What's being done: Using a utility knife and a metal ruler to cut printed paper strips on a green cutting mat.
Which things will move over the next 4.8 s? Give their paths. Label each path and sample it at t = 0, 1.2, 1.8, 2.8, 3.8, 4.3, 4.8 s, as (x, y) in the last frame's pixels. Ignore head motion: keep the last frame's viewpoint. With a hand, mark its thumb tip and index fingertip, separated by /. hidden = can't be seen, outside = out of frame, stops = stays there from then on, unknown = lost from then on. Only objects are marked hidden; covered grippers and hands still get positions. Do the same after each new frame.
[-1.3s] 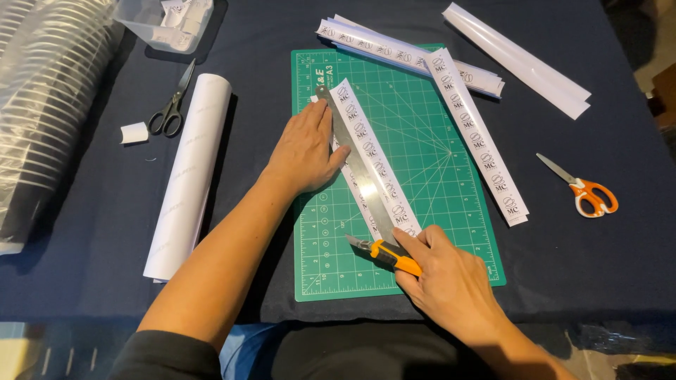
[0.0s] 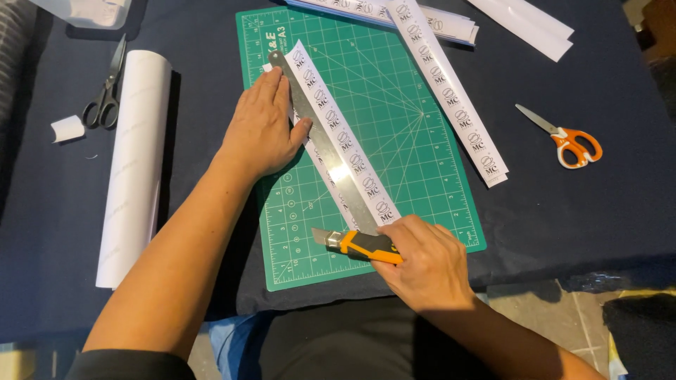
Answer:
orange and black utility knife: (364, 246) (360, 244) (362, 245) (363, 246) (293, 74) (293, 77) (286, 76)
white paper strip with MC logos: (341, 137) (340, 135) (331, 138) (332, 139) (296, 148) stops
left hand: (310, 120)/(284, 77) (310, 119)/(284, 74) (308, 121)/(284, 75) (331, 161)/(291, 85) (313, 122)/(286, 82) (303, 114)/(282, 82) (310, 112)/(284, 81)
right hand: (375, 250)/(383, 232) (377, 249)/(382, 233) (380, 252)/(383, 236) (381, 253)/(382, 236) (305, 94)/(297, 62) (304, 96)/(293, 71) (299, 99)/(299, 88)

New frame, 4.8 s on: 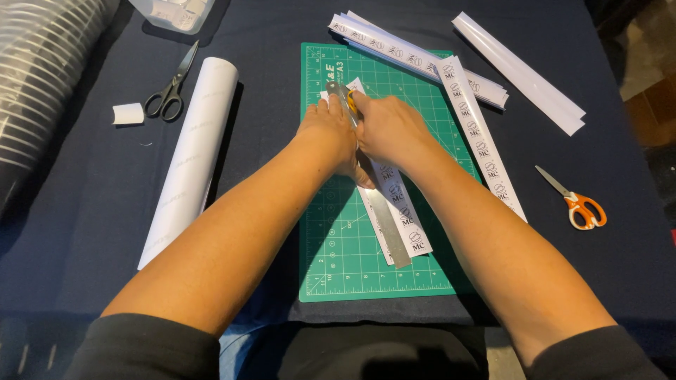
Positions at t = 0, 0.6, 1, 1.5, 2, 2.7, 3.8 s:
orange and black utility knife: (353, 106) (370, 144) (387, 181) (410, 236) (429, 282) (478, 300) (465, 199)
white paper strip with MC logos: (386, 172) (386, 172) (386, 172) (386, 172) (386, 172) (386, 172) (430, 166)
left hand: (372, 140)/(348, 109) (358, 158)/(343, 108) (379, 191)/(343, 114) (381, 194)/(350, 117) (382, 191)/(351, 119) (382, 191)/(348, 114) (364, 170)/(356, 172)
right hand: (363, 127)/(359, 117) (385, 168)/(374, 147) (402, 211)/(390, 180) (427, 277)/(415, 228) (453, 334)/(438, 277) (480, 331)/(485, 298) (450, 221)/(461, 233)

